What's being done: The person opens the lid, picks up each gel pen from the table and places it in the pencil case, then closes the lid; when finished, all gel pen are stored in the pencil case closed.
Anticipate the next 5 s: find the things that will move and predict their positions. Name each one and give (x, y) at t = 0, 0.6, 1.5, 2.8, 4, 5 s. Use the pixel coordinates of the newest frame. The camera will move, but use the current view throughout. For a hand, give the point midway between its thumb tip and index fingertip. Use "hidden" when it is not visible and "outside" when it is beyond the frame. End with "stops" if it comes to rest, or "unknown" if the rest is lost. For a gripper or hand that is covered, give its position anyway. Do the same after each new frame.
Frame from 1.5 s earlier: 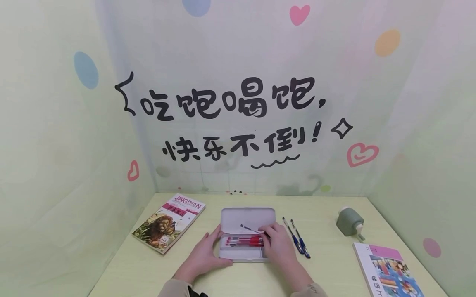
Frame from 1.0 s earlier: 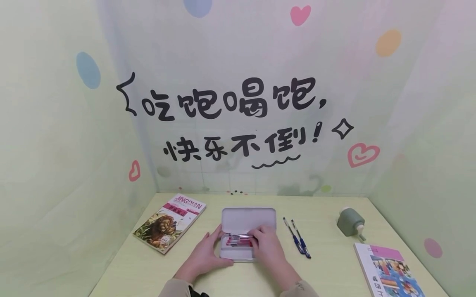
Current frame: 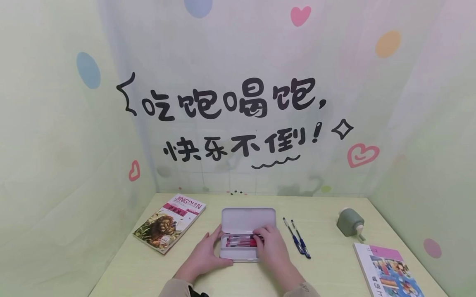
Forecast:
blue gel pen: (301, 239) (301, 239) (296, 235) (294, 230) (245, 238) (245, 240)
right hand: (256, 238) (289, 231) (300, 238) (297, 231) (250, 243) (251, 241)

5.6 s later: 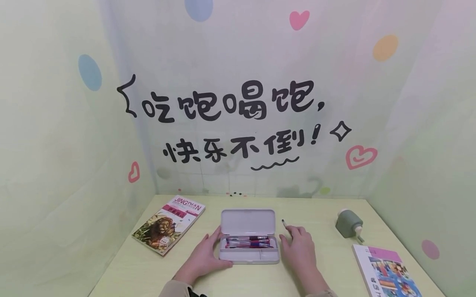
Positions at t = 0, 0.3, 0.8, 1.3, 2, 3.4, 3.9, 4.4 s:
blue gel pen: (290, 233) (292, 237) (293, 237) (293, 238) (279, 225) (247, 241) stops
right hand: (285, 233) (291, 236) (293, 240) (296, 242) (284, 229) (257, 227) (267, 206) (267, 209)

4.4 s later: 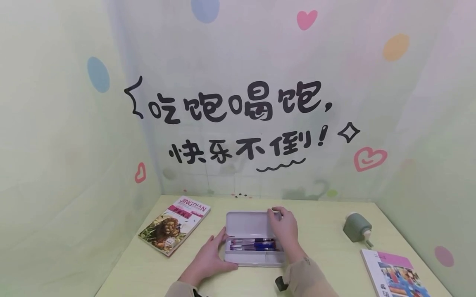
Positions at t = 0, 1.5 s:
right hand: (273, 211) (274, 261)

